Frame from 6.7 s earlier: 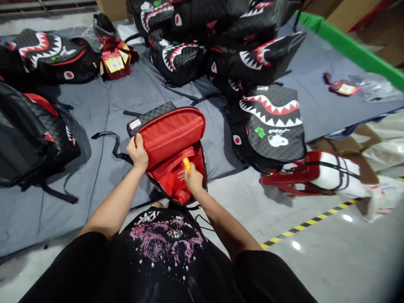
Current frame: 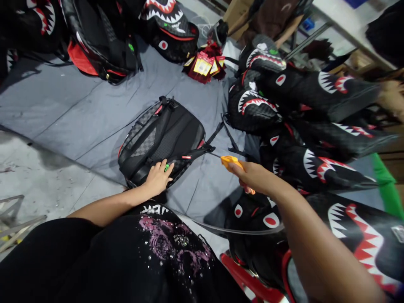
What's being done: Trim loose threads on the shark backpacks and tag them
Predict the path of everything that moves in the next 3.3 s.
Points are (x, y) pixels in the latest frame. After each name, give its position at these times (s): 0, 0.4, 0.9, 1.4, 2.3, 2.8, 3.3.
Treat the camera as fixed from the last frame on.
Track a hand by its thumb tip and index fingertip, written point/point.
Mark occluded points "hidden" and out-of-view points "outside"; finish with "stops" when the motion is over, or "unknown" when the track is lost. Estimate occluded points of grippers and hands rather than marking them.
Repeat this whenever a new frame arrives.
orange air blow gun: (232, 164) (221, 168) (208, 171) (198, 180) (183, 194) (184, 208) (163, 233)
black shark backpack with red lining: (162, 143) (167, 151) (170, 161) (161, 153) (166, 149) (171, 149) (167, 148)
left hand: (170, 179)/(173, 165) (170, 175)/(172, 167) (167, 170)/(170, 166) (131, 154)/(136, 159) (133, 144)/(151, 152) (136, 145)/(153, 155) (140, 147)/(152, 157)
right hand: (223, 170)/(225, 181) (216, 172)/(216, 180) (205, 178)/(207, 182) unknown

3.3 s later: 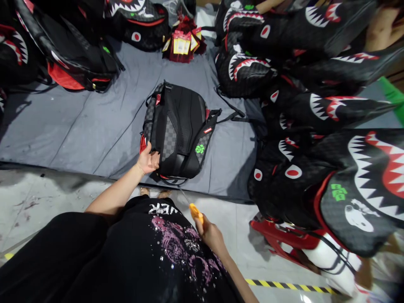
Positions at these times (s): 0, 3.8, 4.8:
orange air blow gun: (196, 214) hidden (226, 170)
black shark backpack with red lining: (177, 133) (186, 140) (187, 130)
left hand: (148, 144)/(163, 149) (196, 114)/(186, 128) (196, 118)/(185, 129)

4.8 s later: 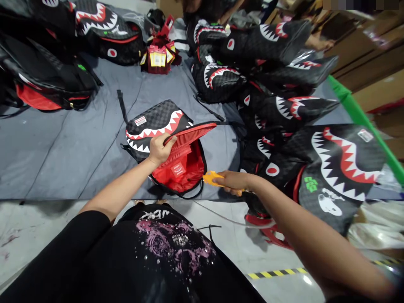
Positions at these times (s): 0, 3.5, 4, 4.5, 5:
orange air blow gun: (213, 178) hidden hidden hidden (176, 156)
black shark backpack with red lining: (47, 69) (42, 69) (62, 91) (118, 154) (139, 157)
left hand: (176, 136)/(168, 146) (80, 85)/(60, 77) unknown

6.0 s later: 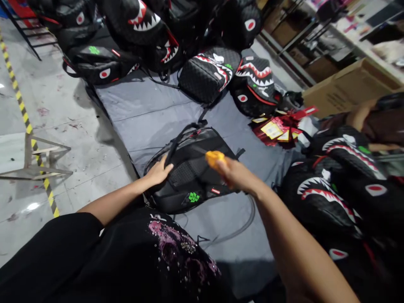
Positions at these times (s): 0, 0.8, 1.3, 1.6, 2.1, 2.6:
orange air blow gun: (215, 159) (247, 223) (235, 233) (197, 235) (190, 217) (192, 217)
black shark backpack with red lining: (191, 171) (191, 170) (196, 167) (195, 168) (199, 166) (201, 165)
left hand: (170, 166)/(168, 162) (182, 179)/(183, 183) (186, 186)/(186, 175) (162, 163)/(162, 168) (172, 157)/(175, 167) (171, 152)/(181, 166)
right hand: (211, 164)/(211, 171) (252, 225)/(246, 230) (234, 238)/(230, 236) (195, 241)/(194, 239) (184, 218)/(188, 219) (188, 218)/(190, 221)

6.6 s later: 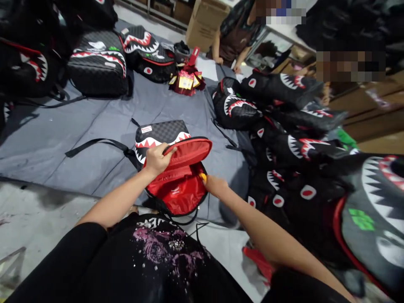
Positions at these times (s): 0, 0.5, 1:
orange air blow gun: (203, 178) (165, 184) (186, 180)
black shark backpack with red lining: (172, 168) (177, 167) (182, 166)
left hand: (175, 150)/(168, 156) (186, 157)/(175, 163) (183, 155)/(173, 160)
right hand: (200, 181)/(204, 183) (178, 191)/(179, 184) (182, 186)/(185, 182)

